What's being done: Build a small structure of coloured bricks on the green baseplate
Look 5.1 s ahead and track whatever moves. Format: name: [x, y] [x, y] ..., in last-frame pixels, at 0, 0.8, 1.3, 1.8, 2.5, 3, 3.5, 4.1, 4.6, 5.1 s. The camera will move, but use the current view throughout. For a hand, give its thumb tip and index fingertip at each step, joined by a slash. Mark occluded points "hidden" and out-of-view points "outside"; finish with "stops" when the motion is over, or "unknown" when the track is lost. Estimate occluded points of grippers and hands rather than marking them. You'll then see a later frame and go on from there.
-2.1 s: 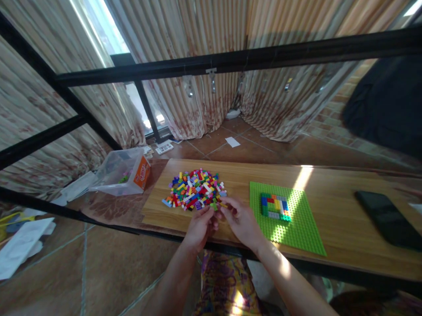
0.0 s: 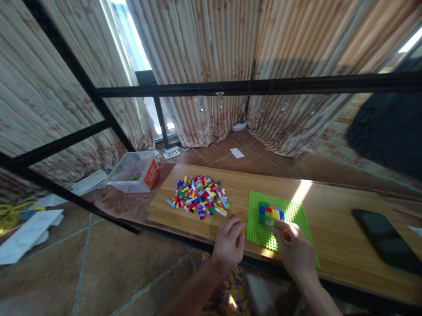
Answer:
small lime green brick: [270, 223] [226, 215] hidden hidden hidden hidden hidden hidden hidden hidden
small blue brick: hidden hidden hidden [204, 207] [240, 212] [266, 215] [267, 216] [267, 216] hidden hidden
left hand: [242, 236]/[247, 225] [195, 219]/[198, 210] [195, 195]/[197, 192] [215, 205]/[214, 203] [272, 226]/[269, 238] [264, 217]/[266, 217] [265, 220]/[266, 216] [267, 224]/[269, 216] stops
right hand: [273, 228]/[273, 224] [227, 218]/[225, 210] [230, 221]/[228, 211] [238, 230]/[236, 222] [274, 235]/[272, 226] [277, 219]/[275, 216] [272, 217]/[270, 214] [272, 217]/[268, 215] stops

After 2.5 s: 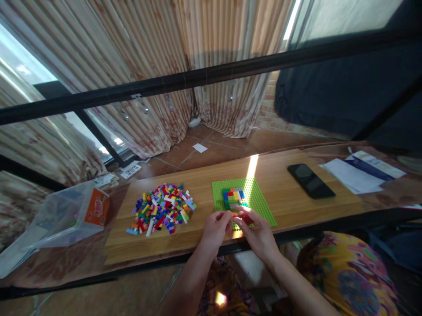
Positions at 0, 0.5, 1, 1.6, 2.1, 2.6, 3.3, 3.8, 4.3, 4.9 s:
small blue brick: [206, 210] [229, 202] [231, 203] [230, 202] hidden hidden hidden [225, 198] stops
left hand: [233, 212]/[233, 224] [228, 204]/[231, 203] [230, 207]/[231, 202] [232, 210]/[233, 202] [232, 212]/[233, 201] [232, 212]/[231, 202] [232, 214]/[230, 202] [231, 214]/[226, 203] [231, 214]/[227, 203] [232, 214]/[231, 202]
right hand: [237, 219]/[234, 211] [239, 201]/[238, 199] [235, 201]/[234, 199] [234, 202]/[232, 201] [233, 200]/[231, 202] [233, 201]/[231, 203] [233, 200]/[231, 203] [238, 200]/[238, 203] [233, 201]/[236, 206] [233, 202]/[231, 203]

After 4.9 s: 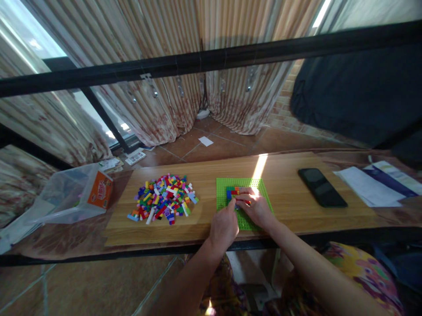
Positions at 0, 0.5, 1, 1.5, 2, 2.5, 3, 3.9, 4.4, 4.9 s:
left hand: [234, 212]/[233, 200] [232, 215]/[234, 201] [232, 213]/[234, 203] [233, 213]/[234, 203] [236, 215]/[232, 200] [245, 217]/[235, 199] [244, 218]/[231, 198] [248, 220]/[239, 201] [196, 224]/[192, 206] [128, 211]/[125, 203]
right hand: [236, 200]/[234, 200] [241, 198]/[240, 198] [239, 198]/[239, 198] [241, 197]/[240, 196] [277, 206]/[274, 207] [276, 203]/[274, 203] [277, 205]/[274, 203] [278, 206]/[276, 204] stops

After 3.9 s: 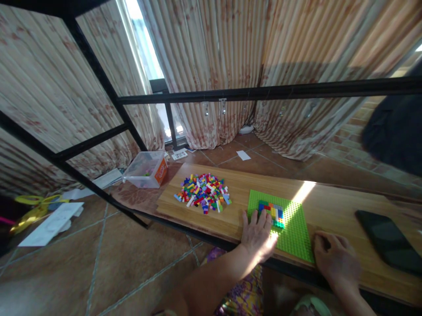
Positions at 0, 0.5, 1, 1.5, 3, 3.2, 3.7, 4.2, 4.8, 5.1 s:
left hand: [279, 236]/[272, 215] [228, 218]/[227, 202] [177, 189]/[175, 184] [183, 183]/[182, 183] [276, 217]/[276, 220] [274, 220]/[279, 219] [276, 219]/[275, 222] stops

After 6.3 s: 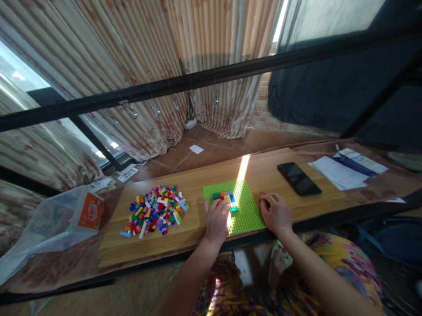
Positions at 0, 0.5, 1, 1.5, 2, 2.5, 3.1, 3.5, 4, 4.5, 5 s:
left hand: [229, 211]/[233, 208] [228, 211]/[231, 208] [222, 217]/[221, 206] [224, 223]/[223, 210] [225, 223]/[228, 212] stops
right hand: [262, 201]/[260, 201] [262, 200]/[261, 201] [262, 200]/[261, 201] [256, 201]/[254, 201] [237, 212]/[232, 211] [234, 214]/[229, 208] stops

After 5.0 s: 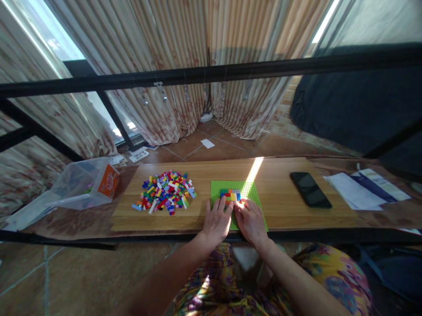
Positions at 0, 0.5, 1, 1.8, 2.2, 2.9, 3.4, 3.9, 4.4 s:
left hand: [229, 215]/[233, 203] [229, 213]/[226, 196] [226, 211]/[222, 195] [227, 212]/[222, 197] [228, 212]/[227, 203] stops
right hand: [237, 209]/[234, 204] [237, 208]/[239, 197] [230, 202]/[233, 186] [224, 204]/[225, 187] [228, 206]/[226, 189] stops

